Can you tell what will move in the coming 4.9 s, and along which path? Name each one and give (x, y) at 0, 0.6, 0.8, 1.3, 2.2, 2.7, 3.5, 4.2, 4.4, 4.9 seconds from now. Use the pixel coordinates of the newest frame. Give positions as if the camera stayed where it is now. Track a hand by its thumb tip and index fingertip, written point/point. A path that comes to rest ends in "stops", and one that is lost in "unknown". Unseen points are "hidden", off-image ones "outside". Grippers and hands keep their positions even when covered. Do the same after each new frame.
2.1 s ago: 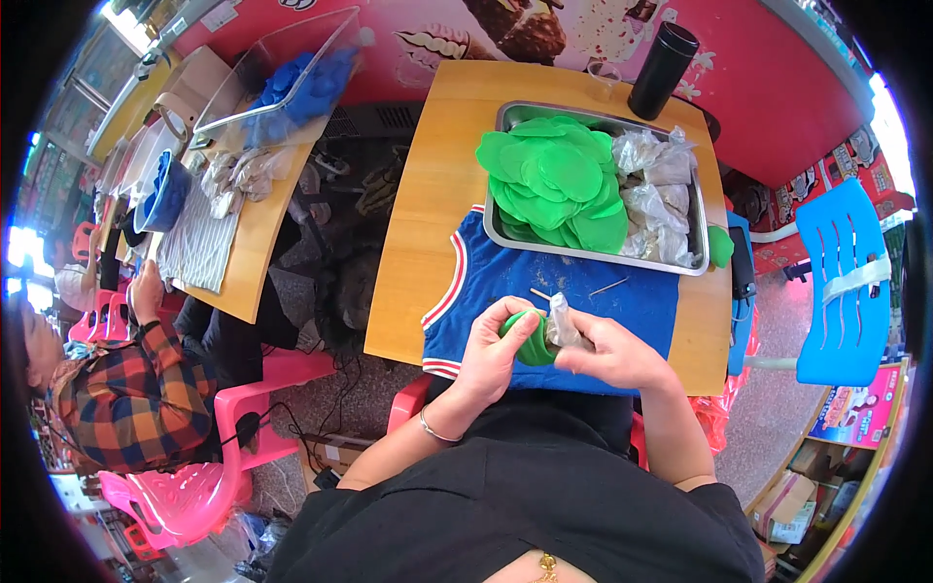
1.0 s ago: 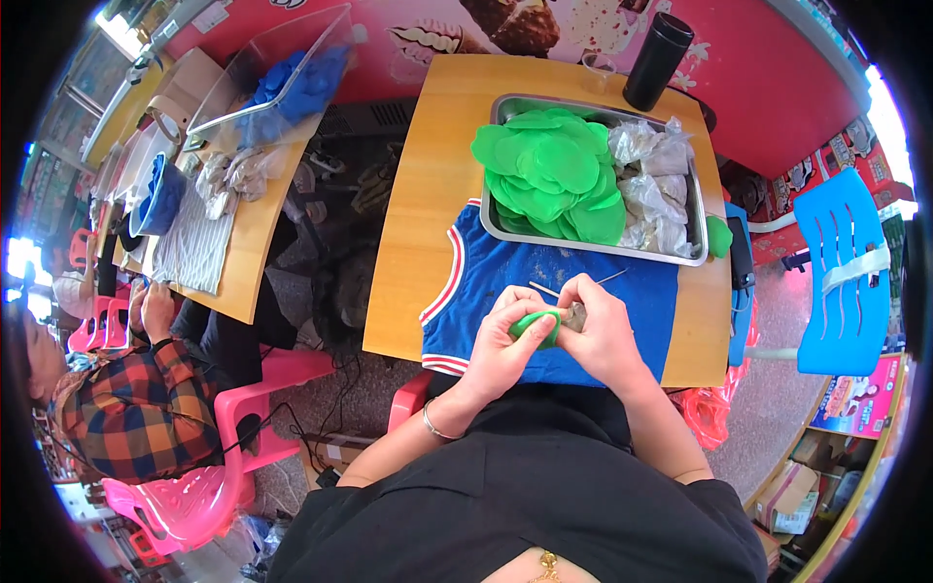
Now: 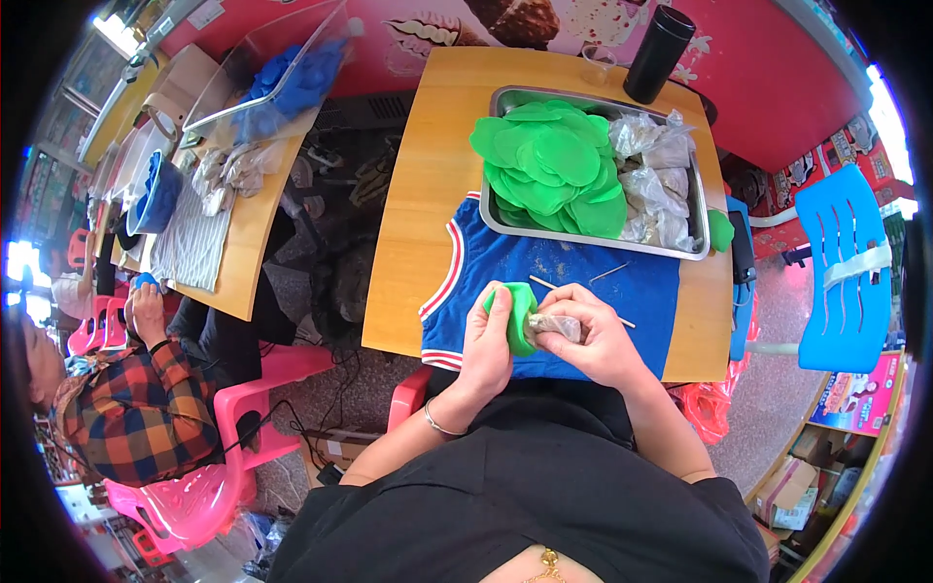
green fabric pouch: (515, 316) (514, 304) (514, 304) (528, 317) (510, 311) (526, 312) (528, 291) (518, 309) (518, 297) (520, 302)
small plastic bag of brown filling: (557, 326) (550, 309) (552, 306) (557, 323) (544, 337) (555, 315) (556, 292) (537, 318) (532, 320) (541, 329)
left hand: (508, 285)/(520, 300) (517, 287)/(532, 276) (520, 288)/(534, 274) (525, 287)/(552, 285) (504, 280)/(534, 275) (529, 291)/(546, 266) (520, 272)/(544, 268) (538, 338)/(521, 287) (527, 331)/(525, 293) (545, 344)/(549, 326)
right hand: (547, 330)/(550, 320) (544, 324)/(539, 305) (543, 309)/(536, 293) (548, 327)/(545, 319) (545, 320)/(545, 311) (529, 311)/(552, 295) (548, 274)/(559, 254) (542, 319)/(540, 303) (548, 329)/(538, 301) (616, 277)/(607, 267)

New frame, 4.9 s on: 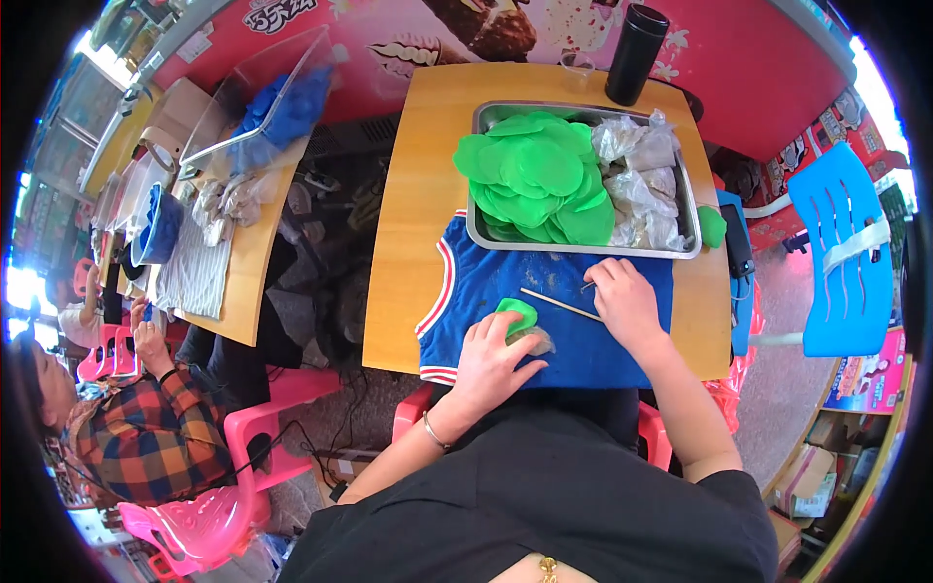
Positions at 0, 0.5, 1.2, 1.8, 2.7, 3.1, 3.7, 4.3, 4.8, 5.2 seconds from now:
green fabric pouch: (515, 316) (515, 315) (514, 317) (513, 321) (507, 333) (516, 322) (506, 315) (507, 313) (512, 308) (492, 312)
small plastic bag of brown filling: (536, 341) (538, 338) (534, 340) (533, 343) (545, 327) (555, 310) (543, 328) (544, 318) (547, 300) (534, 311)
left hand: (541, 356)/(544, 338) (536, 345)/(533, 339) (535, 354)/(528, 347) (516, 358)/(518, 326) (513, 308)/(517, 313) (512, 312)/(519, 303) (505, 302)/(519, 293) (501, 299)/(519, 279) (507, 297)/(520, 277) (500, 296)/(511, 291)
right hand: (609, 285)/(600, 276) (588, 316)/(583, 309) (558, 343)/(558, 338) (565, 337)/(563, 315) (538, 331)/(538, 301) (549, 303)/(548, 301) (532, 328)/(522, 312) (534, 314)/(524, 301) (525, 292)/(545, 295) (533, 319)/(537, 290)

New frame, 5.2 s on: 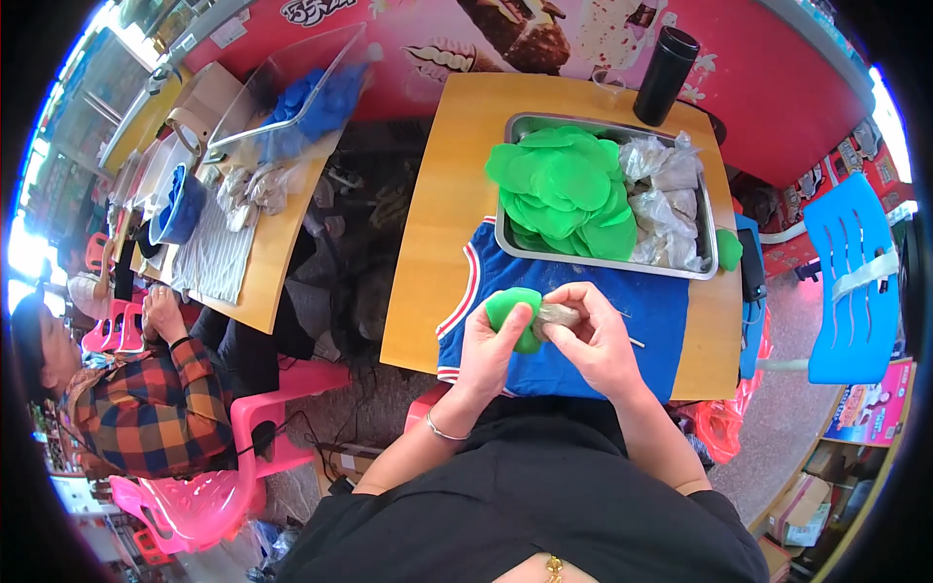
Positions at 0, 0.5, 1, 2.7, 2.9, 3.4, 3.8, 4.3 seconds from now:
green fabric pouch: (515, 316) (527, 343) (528, 347) (526, 325) (526, 329) (507, 337) (502, 326) (503, 326)
small plastic bag of brown filling: (555, 318) (545, 333) (539, 340) (543, 328) hidden hidden hidden hidden
left hand: (523, 301)/(533, 297) (529, 348)/(530, 332) (521, 346)/(514, 337) (529, 315)/(530, 307) (525, 312)/(528, 306) (503, 307)/(503, 292) (497, 297)/(488, 270) (485, 291)/(493, 290)
right hand: (554, 325)/(560, 297) (558, 338)/(555, 321) (555, 345)/(551, 334) (545, 348)/(558, 327) (538, 358)/(549, 326) (516, 374)/(532, 342) (515, 368)/(532, 331) (514, 363)/(532, 330)

